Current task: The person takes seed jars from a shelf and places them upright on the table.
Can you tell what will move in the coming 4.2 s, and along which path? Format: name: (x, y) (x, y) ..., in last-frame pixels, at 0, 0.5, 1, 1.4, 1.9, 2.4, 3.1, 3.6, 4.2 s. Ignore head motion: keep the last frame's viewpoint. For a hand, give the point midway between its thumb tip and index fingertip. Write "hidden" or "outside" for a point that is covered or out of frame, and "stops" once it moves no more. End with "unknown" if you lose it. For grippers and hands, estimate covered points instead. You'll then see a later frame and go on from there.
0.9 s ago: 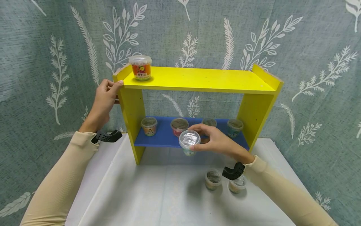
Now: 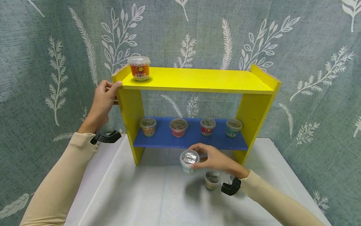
teal-label seed jar: (190, 161) (189, 169) (190, 171) (189, 172) (189, 174) (188, 177) (187, 179) stops
right hand: (185, 158) (185, 165) (185, 166) (183, 168) (184, 171) (182, 174) (182, 174) (187, 161) (187, 137)

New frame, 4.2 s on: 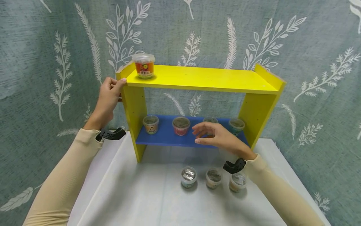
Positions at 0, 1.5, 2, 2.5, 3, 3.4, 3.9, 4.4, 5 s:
red-label sunflower seed jar: (144, 66) (144, 66) (144, 66) (144, 66) (144, 66) (143, 66) (144, 67) (145, 67) (151, 72)
right hand: (190, 135) (154, 77) (149, 71) (146, 59) (142, 57) (139, 57) (139, 58) (141, 58) (147, 64)

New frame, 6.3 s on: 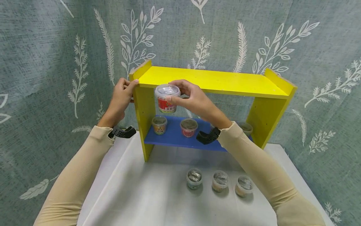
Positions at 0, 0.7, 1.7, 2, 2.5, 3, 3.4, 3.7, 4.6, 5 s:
red-label sunflower seed jar: (168, 99) (169, 114) (171, 134) (171, 142) (171, 151) (171, 159) (173, 164) (174, 165) (171, 169) (169, 171)
right hand: (165, 93) (167, 109) (168, 131) (168, 138) (167, 148) (168, 157) (169, 162) (169, 162) (167, 167) (165, 169)

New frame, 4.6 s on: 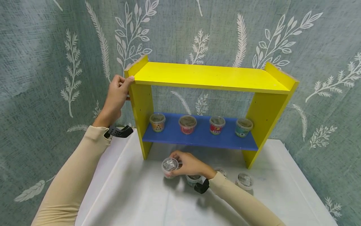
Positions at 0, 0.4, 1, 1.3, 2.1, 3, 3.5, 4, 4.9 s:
right hand: (166, 165) (164, 168) (163, 170) (161, 170) (168, 162) (195, 143) (208, 135) (222, 127) (233, 120)

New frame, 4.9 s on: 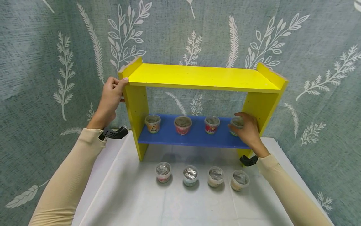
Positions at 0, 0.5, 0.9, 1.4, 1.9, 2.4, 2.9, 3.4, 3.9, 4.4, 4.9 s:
teal-label seed jar: (237, 126) (236, 126) (236, 126) (236, 127) (235, 127) (234, 129) (235, 132) (236, 137) (236, 144) (237, 150) (236, 157)
right hand: (227, 120) (229, 119) (231, 120) (231, 121) (230, 121) (229, 124) (229, 127) (231, 132) (232, 138) (232, 144) (231, 152)

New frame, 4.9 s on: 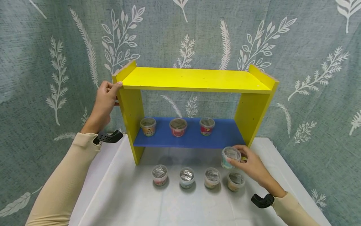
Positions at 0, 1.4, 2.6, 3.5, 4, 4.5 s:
teal-label seed jar: (231, 157) (227, 184) (224, 192) stops
right hand: (225, 153) (221, 179) (215, 191) (216, 189) (217, 178) (215, 163)

